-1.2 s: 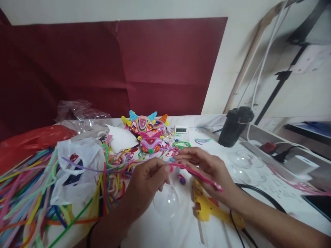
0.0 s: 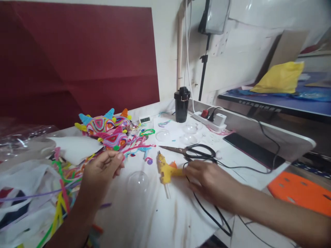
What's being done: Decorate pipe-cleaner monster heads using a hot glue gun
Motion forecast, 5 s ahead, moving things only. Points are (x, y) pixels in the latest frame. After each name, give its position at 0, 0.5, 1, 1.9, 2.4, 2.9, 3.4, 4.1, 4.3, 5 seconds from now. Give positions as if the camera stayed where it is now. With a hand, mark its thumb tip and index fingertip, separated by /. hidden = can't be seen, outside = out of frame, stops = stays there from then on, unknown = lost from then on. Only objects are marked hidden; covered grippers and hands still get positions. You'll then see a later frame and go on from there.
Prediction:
pink pipe cleaner: (136, 147) (137, 149) (139, 150) (130, 146) (129, 148) (128, 146) (123, 144) (128, 145) (130, 145) (128, 154)
yellow hot glue gun: (168, 171) (168, 171) (168, 171) (168, 171) (168, 171) (168, 171) (168, 171) (171, 160) (167, 156) hidden
left hand: (124, 156)/(122, 161) (128, 155)/(126, 162) (127, 154)/(126, 160) (123, 152)/(121, 159) (122, 153)/(121, 160) (119, 152)/(119, 160) (113, 151)/(113, 156) (119, 152)/(118, 158) (122, 153)/(122, 159) (125, 156)/(128, 157)
right hand: (188, 180)/(185, 180) (201, 183)/(192, 179) (196, 161)/(194, 163) (174, 136)/(173, 138) (172, 137)/(173, 139) (153, 147)/(152, 149) (168, 158)/(167, 157) (181, 159)/(183, 162) (177, 156)/(181, 160) (131, 150)/(131, 156)

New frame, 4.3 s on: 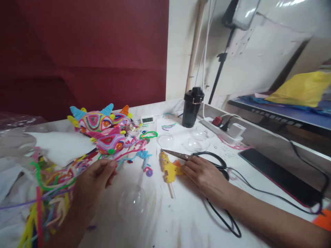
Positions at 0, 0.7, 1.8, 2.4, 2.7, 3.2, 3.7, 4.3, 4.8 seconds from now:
pink pipe cleaner: (128, 152) (124, 171) (109, 153) (107, 145) (102, 142) (105, 140) (105, 142) (103, 141) (102, 141)
yellow hot glue gun: (171, 169) hidden (192, 186) stops
left hand: (118, 162)/(116, 170) (119, 176)/(123, 174) (103, 159)/(109, 161) (103, 149)/(104, 148) (98, 146)/(98, 145) (106, 145)/(104, 144) (102, 148)/(106, 146) (99, 145)/(98, 143) (100, 144)/(99, 145)
right hand: (185, 172)/(188, 177) (128, 168)/(128, 175) (114, 150)/(112, 157) (112, 141)/(112, 149) (106, 140)/(104, 147) (111, 137)/(112, 147) (112, 141)/(111, 149) (107, 139)/(105, 146) (107, 140)/(104, 146)

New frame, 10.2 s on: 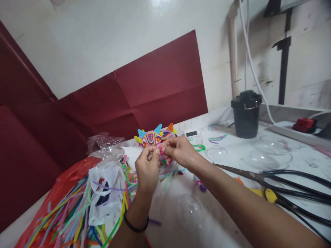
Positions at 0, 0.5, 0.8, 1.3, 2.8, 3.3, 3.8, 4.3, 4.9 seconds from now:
right hand: (163, 149)/(161, 152) (164, 148)/(167, 153) (166, 150)/(167, 156) (165, 150)/(165, 155) (166, 151)/(167, 156) (166, 151)/(167, 155) (163, 150)/(163, 155) (168, 150)/(169, 156) (169, 153)/(170, 158)

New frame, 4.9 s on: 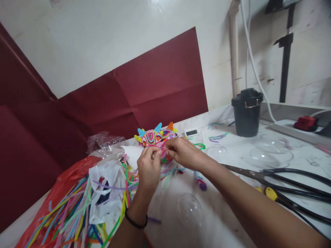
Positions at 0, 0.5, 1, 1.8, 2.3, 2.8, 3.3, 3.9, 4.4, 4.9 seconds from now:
right hand: (169, 152)/(170, 157) (165, 151)/(164, 154) (164, 149)/(164, 154) (168, 152)/(169, 156) (162, 149)/(159, 152) (165, 152)/(162, 153) (164, 150)/(160, 152) (164, 146)/(162, 147) stops

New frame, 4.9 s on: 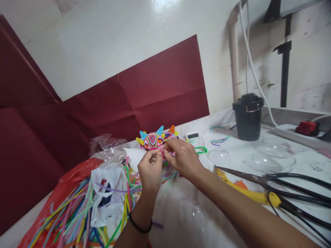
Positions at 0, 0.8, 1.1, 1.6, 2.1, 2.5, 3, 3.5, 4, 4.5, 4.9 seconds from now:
pink pipe cleaner: (161, 149) (162, 150) (163, 149) (164, 150) (167, 153) (167, 154) (167, 154) (166, 154) (164, 153) (167, 154) (167, 155)
right hand: (166, 149)/(166, 151) (166, 154)/(167, 158) (166, 154)/(167, 158) (167, 153)/(165, 157) (167, 152)/(165, 155) (168, 152)/(166, 154) (168, 153)/(168, 154) (168, 152)/(167, 153) (177, 138)/(177, 139) (180, 144)/(177, 142) (166, 153)/(168, 158)

